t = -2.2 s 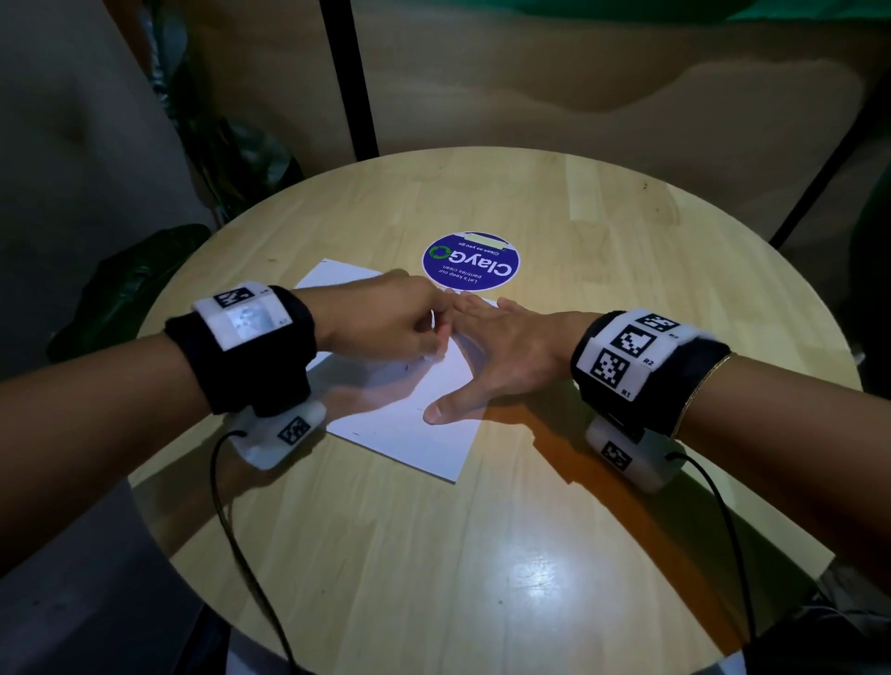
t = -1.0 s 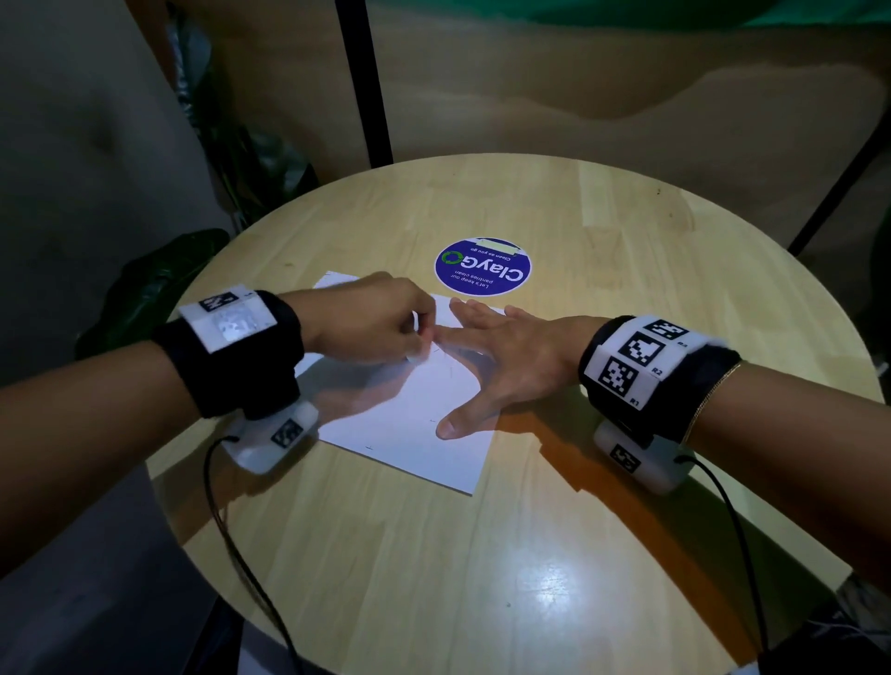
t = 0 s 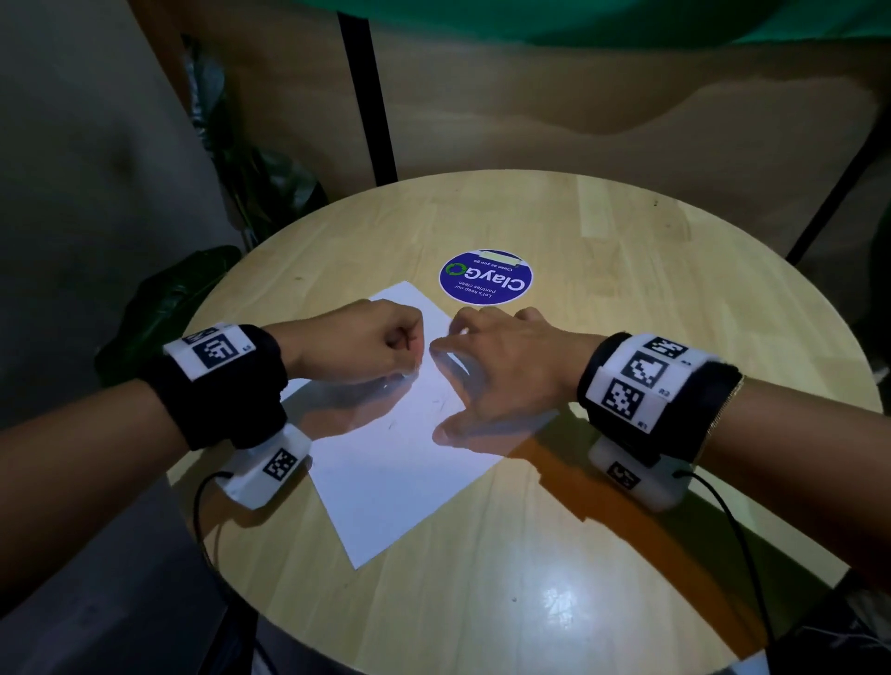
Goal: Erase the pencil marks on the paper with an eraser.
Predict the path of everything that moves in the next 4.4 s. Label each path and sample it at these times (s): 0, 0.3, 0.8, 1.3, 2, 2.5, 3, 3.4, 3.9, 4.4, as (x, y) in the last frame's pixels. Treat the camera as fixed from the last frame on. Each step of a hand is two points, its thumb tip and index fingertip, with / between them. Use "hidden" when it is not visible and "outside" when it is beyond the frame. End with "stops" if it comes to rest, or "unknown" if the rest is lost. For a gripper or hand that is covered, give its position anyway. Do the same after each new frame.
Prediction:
small white eraser: (409, 374) (423, 421) (418, 374) (428, 419) (437, 395) (436, 414) (420, 456) (431, 435) (441, 407) (449, 419)
left hand: (412, 364)/(416, 366) (425, 402)/(426, 407) (424, 365)/(422, 368) (434, 406)/(431, 403) (445, 386)/(440, 386) (444, 405)/(441, 404) (432, 442)/(429, 441) (441, 426)/(438, 425) (448, 398)/(447, 399) (456, 408)/(453, 405)
right hand: (433, 430)/(441, 367) (435, 445)/(421, 338) (434, 448)/(416, 338) (442, 467)/(415, 349) (438, 467)/(409, 362) (445, 459)/(418, 362) (449, 460)/(429, 342) (445, 455)/(424, 345) (456, 445)/(436, 374) (456, 452)/(430, 370)

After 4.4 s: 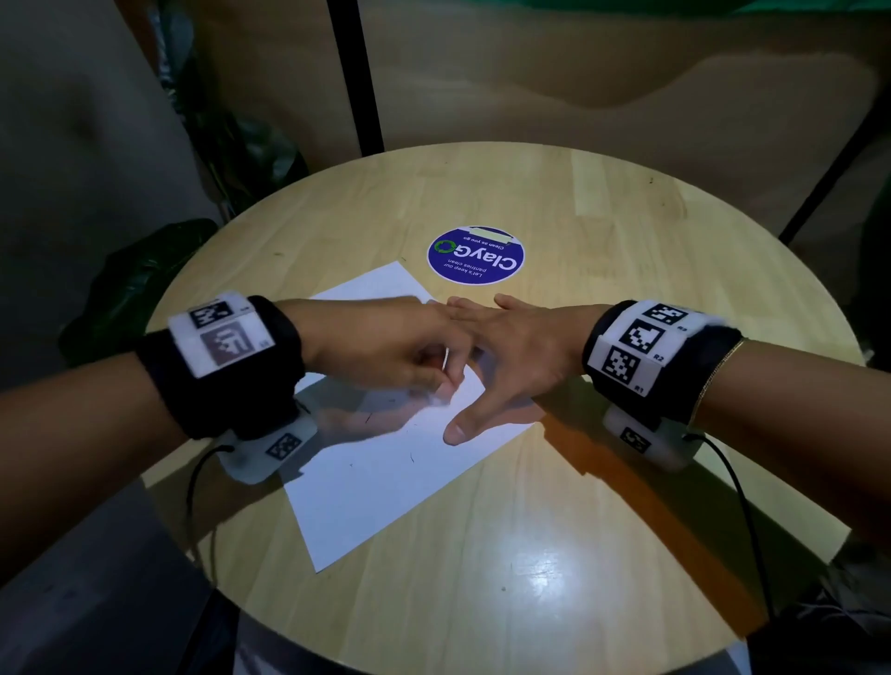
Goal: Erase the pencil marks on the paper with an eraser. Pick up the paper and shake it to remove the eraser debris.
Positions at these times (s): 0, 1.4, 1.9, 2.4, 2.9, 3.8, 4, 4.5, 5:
white sheet of paper: (383, 398) (383, 398) (383, 398) (383, 398) (383, 398) (358, 349) (372, 341) (299, 192) (336, 140)
small white eraser: (439, 399) (445, 375) (434, 368) (425, 415) (288, 295) hidden hidden hidden hidden
left hand: (446, 388)/(442, 386) (450, 365)/(444, 365) (444, 359)/(441, 361) (435, 401)/(430, 403) (309, 282)/(296, 281) (331, 307)/(318, 287) (343, 323)/(331, 282) (316, 253)/(313, 223) (325, 254)/(329, 233)
right hand: (446, 434)/(419, 349) (447, 438)/(416, 328) (446, 439)/(415, 333) (452, 432)/(429, 311) (504, 356)/(480, 275) (509, 347)/(529, 304) (512, 344)/(522, 289) (532, 210)/(527, 192) (530, 183)/(518, 188)

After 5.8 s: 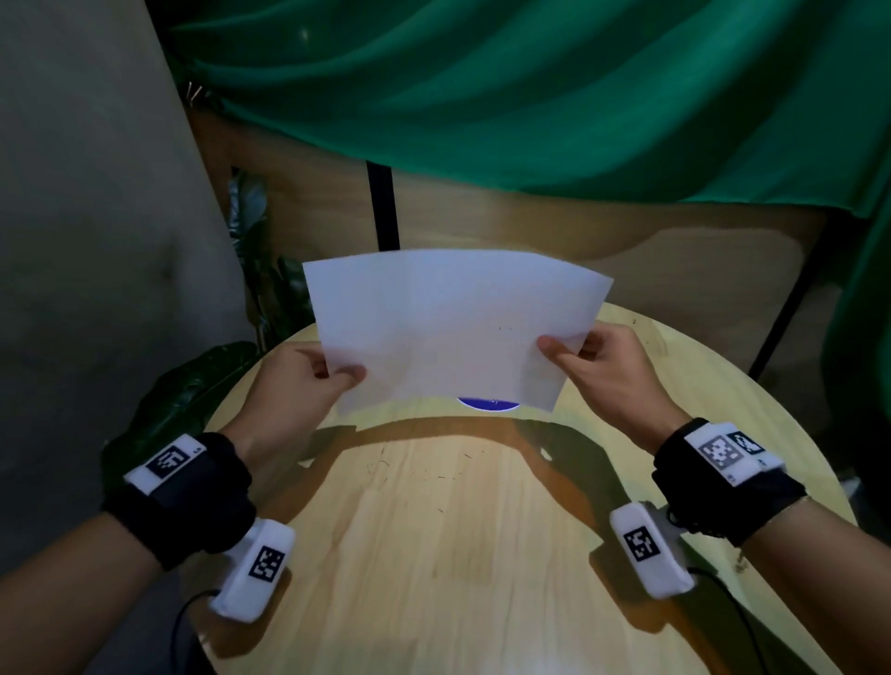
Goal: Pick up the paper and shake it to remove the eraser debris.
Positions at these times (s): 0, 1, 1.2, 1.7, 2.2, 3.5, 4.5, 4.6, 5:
white sheet of paper: (452, 330) (446, 391) (434, 436) (425, 465) (423, 475) (458, 512) stops
small white eraser: hidden (302, 429) hidden hidden hidden (445, 424) (444, 435) (448, 439) (436, 450)
left hand: (358, 371)/(363, 357) (363, 363)/(374, 363) (357, 407)/(361, 418) (352, 436)/(350, 448) (353, 442)/(351, 455) (447, 419)/(444, 419) (446, 433)/(444, 432) (455, 431)/(446, 427) (436, 442)/(427, 438)
right hand: (548, 339)/(541, 343) (533, 376)/(526, 379) (510, 423)/(528, 382) (499, 432)/(522, 395) (496, 428)/(515, 390) (460, 485)/(462, 412) stops

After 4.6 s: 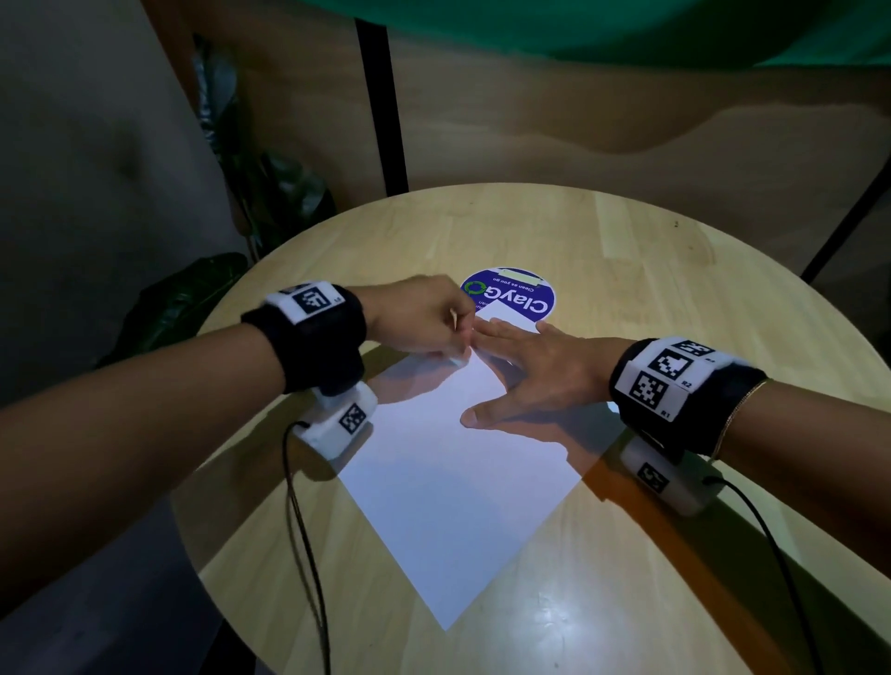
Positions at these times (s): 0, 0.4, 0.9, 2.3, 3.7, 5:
small white eraser: (457, 359) (443, 371) (416, 415) (407, 427) (410, 494) (408, 445)
left hand: (465, 349)/(455, 346) (443, 361)/(433, 357) (425, 402)/(414, 396) (419, 413)/(413, 409) (418, 477)/(400, 465) (424, 430)/(417, 427)
right hand: (469, 414)/(467, 326) (469, 415)/(472, 330) (447, 451)/(424, 360) (449, 482)/(406, 393) (454, 505)/(405, 392) (442, 484)/(418, 406)

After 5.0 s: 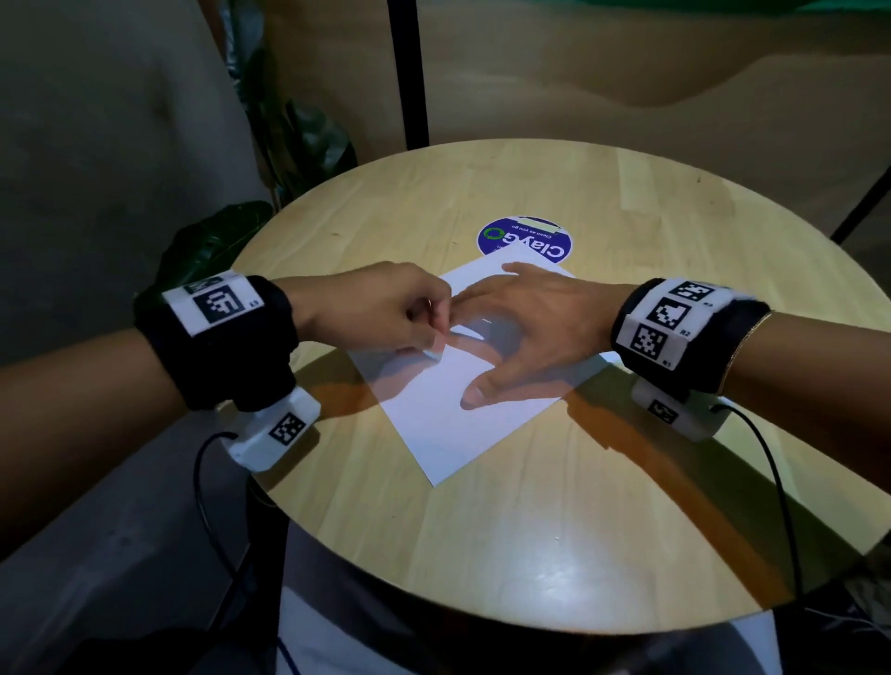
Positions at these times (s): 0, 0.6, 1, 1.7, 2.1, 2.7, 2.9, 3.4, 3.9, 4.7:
white sheet of paper: (480, 348) (480, 348) (480, 348) (480, 348) (475, 344) (479, 349) (485, 348) (516, 231) (528, 172) (546, 100)
small white eraser: (432, 353) (494, 379) (494, 406) (325, 299) hidden hidden hidden hidden hidden hidden
left hand: (445, 350)/(438, 347) (498, 372)/(496, 370) (497, 386)/(495, 384) (330, 294)/(319, 292) (380, 325)/(357, 294) (389, 346)/(367, 295) (389, 344)/(365, 290) (409, 266)/(385, 205) (420, 229)/(423, 203) (319, 299)/(334, 286)
right hand: (461, 392)/(439, 332) (499, 423)/(474, 366) (501, 427)/(474, 372) (499, 287)/(504, 252) (517, 312)/(526, 246) (539, 308)/(542, 278) (544, 300)/(543, 258) (610, 191)/(594, 174) (592, 191)/(596, 179) (621, 120)/(627, 85)

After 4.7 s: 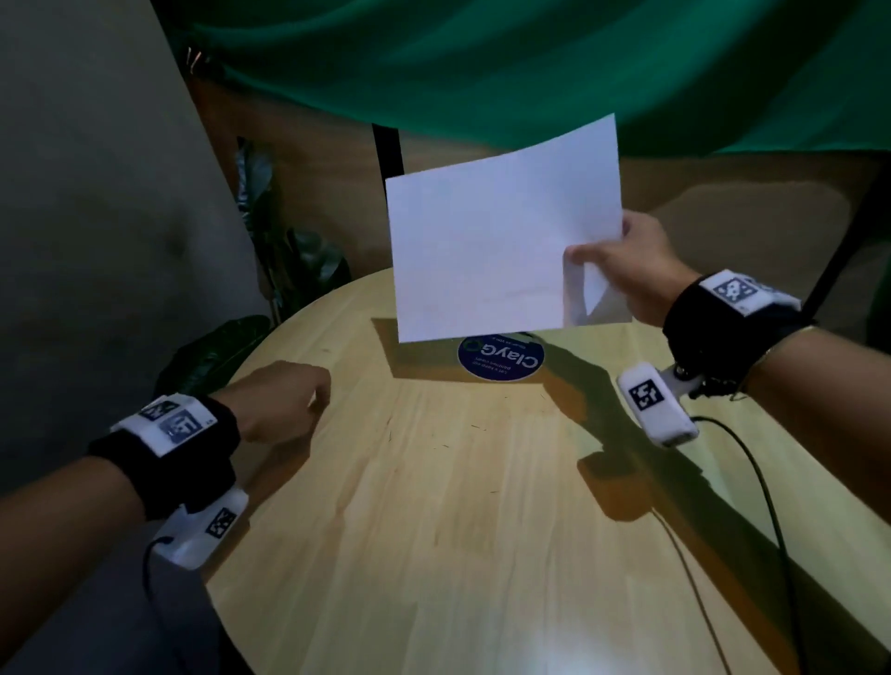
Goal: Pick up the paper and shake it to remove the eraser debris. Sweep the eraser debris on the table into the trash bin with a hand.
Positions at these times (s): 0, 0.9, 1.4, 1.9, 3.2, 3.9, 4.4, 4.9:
white sheet of paper: (507, 244) (498, 314) (484, 314) stops
left hand: (306, 420)/(322, 405) (461, 322)/(459, 317) unknown
right hand: (572, 259)/(575, 230) (541, 317)/(556, 309) (577, 409)/(627, 388) unknown

